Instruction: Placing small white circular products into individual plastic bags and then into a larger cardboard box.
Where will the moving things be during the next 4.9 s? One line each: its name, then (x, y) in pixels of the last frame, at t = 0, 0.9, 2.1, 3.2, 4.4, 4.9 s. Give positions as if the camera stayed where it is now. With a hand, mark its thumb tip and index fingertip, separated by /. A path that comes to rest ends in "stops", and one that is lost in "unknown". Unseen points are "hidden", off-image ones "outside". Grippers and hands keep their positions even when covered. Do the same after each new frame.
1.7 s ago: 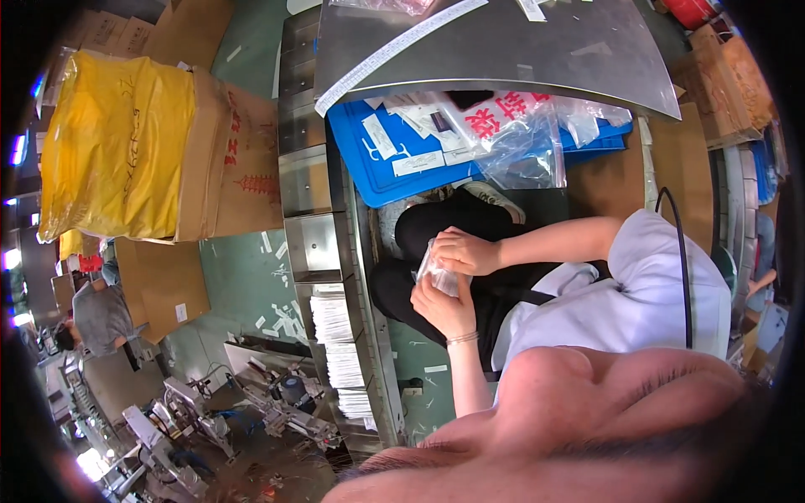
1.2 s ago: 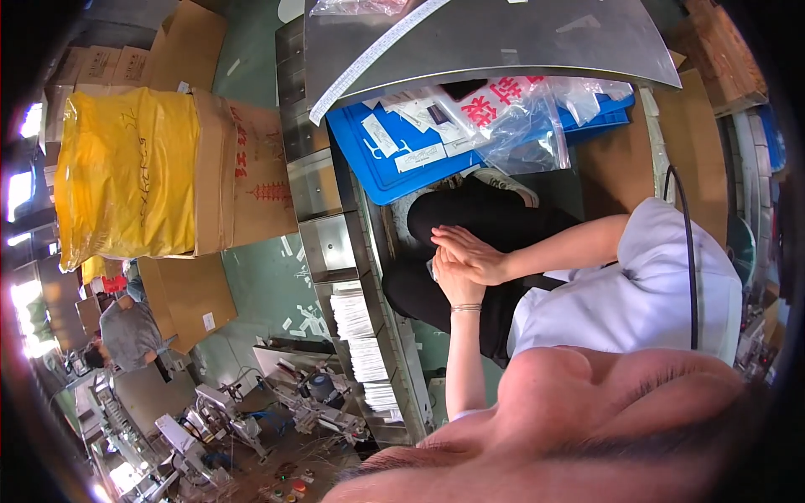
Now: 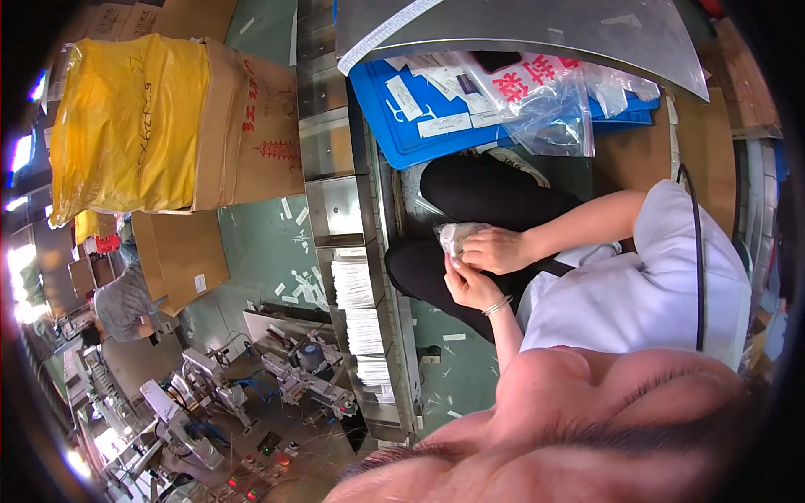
clear zip bag filled with white packets: (460, 240) (455, 240) (454, 230) (457, 231) (438, 230) (427, 214)
left hand: (457, 258)/(450, 253) (430, 235)/(430, 228) (423, 224)/(426, 219) (491, 243)/(502, 232) (464, 238)/(470, 222) (479, 238)/(485, 233)
right hand: (472, 267)/(471, 259) (481, 267)/(477, 258) (493, 251)/(491, 248) (490, 245)/(495, 242) (450, 228)/(450, 226) (442, 225)/(446, 223)

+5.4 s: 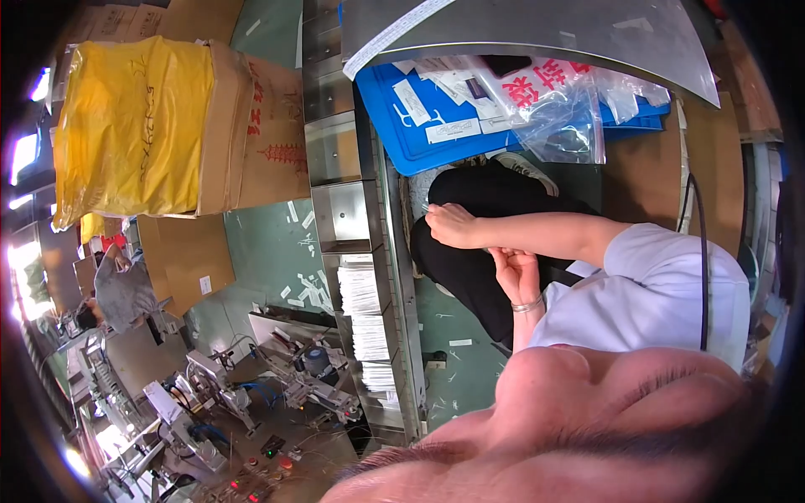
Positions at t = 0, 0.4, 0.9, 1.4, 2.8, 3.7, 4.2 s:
clear zip bag filled with white packets: (496, 248) (488, 249) (492, 234) (493, 221) (499, 242) (516, 250) (523, 278)
left hand: (490, 249)/(497, 244) (495, 250)/(503, 246) (540, 227)/(554, 225) (460, 241)/(455, 232) (532, 232)/(498, 212) (529, 262)/(526, 248) (533, 265)/(532, 248)
right hand: (437, 228)/(439, 225) (437, 224)/(440, 223) (500, 219)/(495, 216) (501, 203)/(486, 190) (495, 223)/(495, 223) (516, 291)/(516, 269) (541, 276)/(544, 246)

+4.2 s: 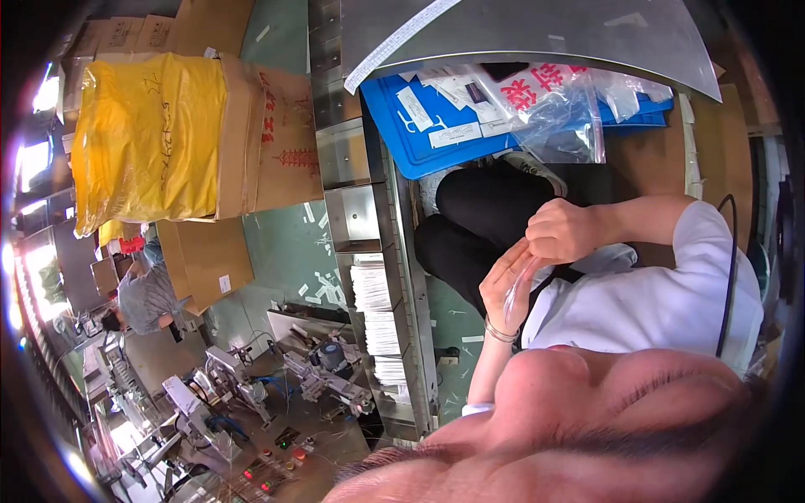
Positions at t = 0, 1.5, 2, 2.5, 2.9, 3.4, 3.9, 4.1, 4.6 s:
clear zip bag filled with white packets: (522, 277) (676, 286) hidden hidden hidden hidden hidden hidden hidden
small clear zip bag: hidden hidden hidden hidden (452, 215) (471, 235) (446, 253) (452, 244) (442, 255)
left hand: (532, 264)/(531, 248) (535, 169)/(528, 159) (415, 246)/(408, 239) (458, 234)/(450, 231) (452, 229)/(438, 232) (457, 236)/(454, 232) (437, 261)/(440, 256) (432, 255)/(434, 246) (438, 257)/(440, 257)
right hand: (539, 275)/(541, 246) (669, 294)/(681, 289) (666, 286)/(670, 295) (533, 232)/(536, 225) (461, 218)/(467, 211) (442, 232)/(451, 237) (441, 253)/(442, 242) (450, 241)/(445, 232) (468, 271)/(445, 256)

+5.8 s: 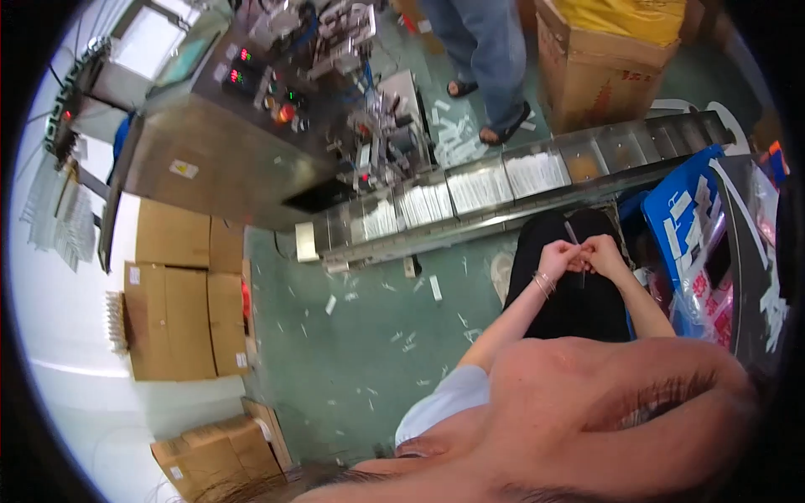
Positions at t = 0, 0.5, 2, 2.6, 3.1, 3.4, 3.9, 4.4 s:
left hand: (580, 244)/(580, 249) (574, 251)/(573, 256) (555, 239)/(553, 246) (558, 247)/(555, 254) (567, 244)/(559, 249) (572, 246)/(566, 253) (564, 244)/(558, 252) (517, 198)/(520, 208)

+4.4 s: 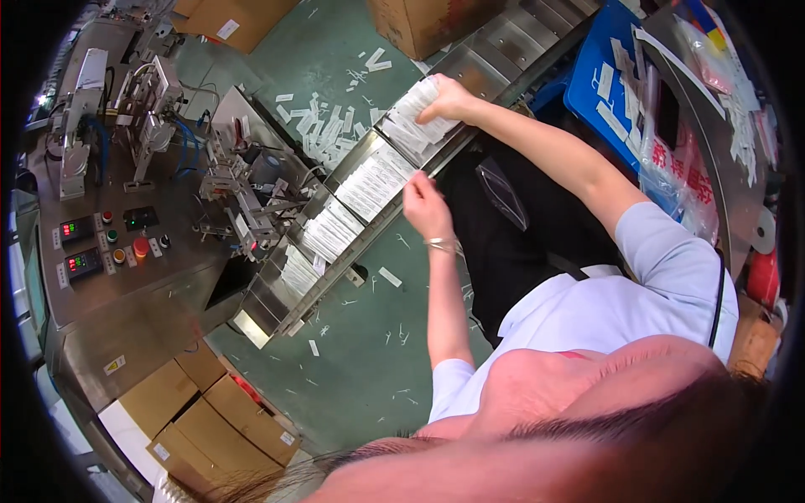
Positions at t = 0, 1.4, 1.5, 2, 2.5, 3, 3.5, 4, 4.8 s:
small clear zip bag: (502, 192) (502, 192) (502, 192) (502, 192) (497, 196) (509, 170) (523, 180) (522, 174) (527, 193)
large bundle of white paper packets: (419, 111) (617, 94) (615, 95) (592, 152) (562, 164) (531, 183) (536, 180) (544, 186) (540, 203)
left hand: (422, 171)/(430, 176) (597, 67)/(599, 65) (594, 66)/(601, 68) (562, 143)/(577, 120) (503, 211)/(477, 201) (531, 189)/(526, 182) (528, 191)/(526, 189) (547, 187)/(535, 174) (526, 197)/(524, 199)
right hand: (423, 119)/(424, 90) (598, 122)/(626, 78) (596, 120)/(621, 78) (576, 186)/(583, 128) (564, 195)/(545, 144) (544, 200)/(523, 166) (550, 198)/(530, 166) (555, 205)/(535, 169) (554, 200)/(533, 188)

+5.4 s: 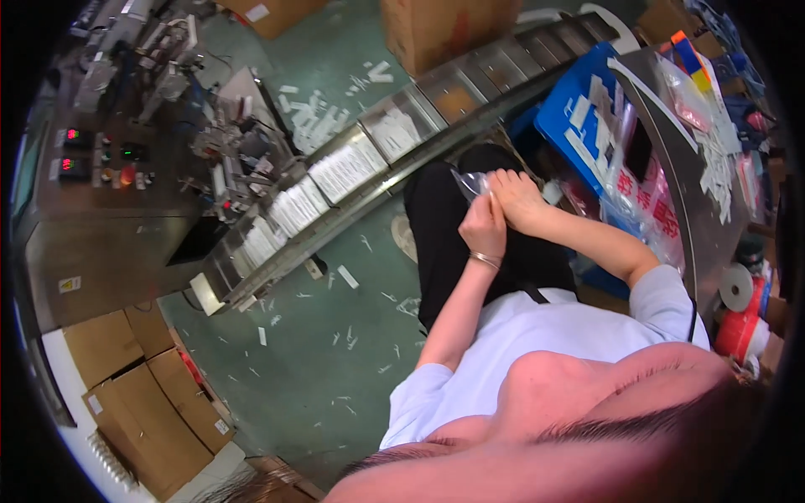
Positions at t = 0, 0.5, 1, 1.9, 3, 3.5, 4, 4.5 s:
small clear zip bag: (474, 186) (480, 190) (492, 199) (472, 202) (485, 215) stops
large bundle of white paper packets: (485, 189) (493, 196) (497, 202) (473, 207) (485, 218) stops
small bundle of white paper packets: (395, 132) (395, 132) (395, 132) (395, 132) (409, 143) (386, 142) (429, 132) (474, 164)
left hand: (495, 197)/(493, 201) (489, 191)/(486, 193) (508, 202)/(490, 186) (514, 230)/(512, 185) (421, 182)/(399, 173) (382, 160)/(373, 156) (394, 135)/(402, 128) (480, 151)/(468, 138)
right hand: (503, 202)/(497, 181) (506, 213)/(496, 184) (504, 209)/(495, 187) (514, 198)/(503, 183) (391, 131)/(414, 129) (366, 150)/(386, 148) (427, 155)/(419, 136) (469, 185)/(465, 159)

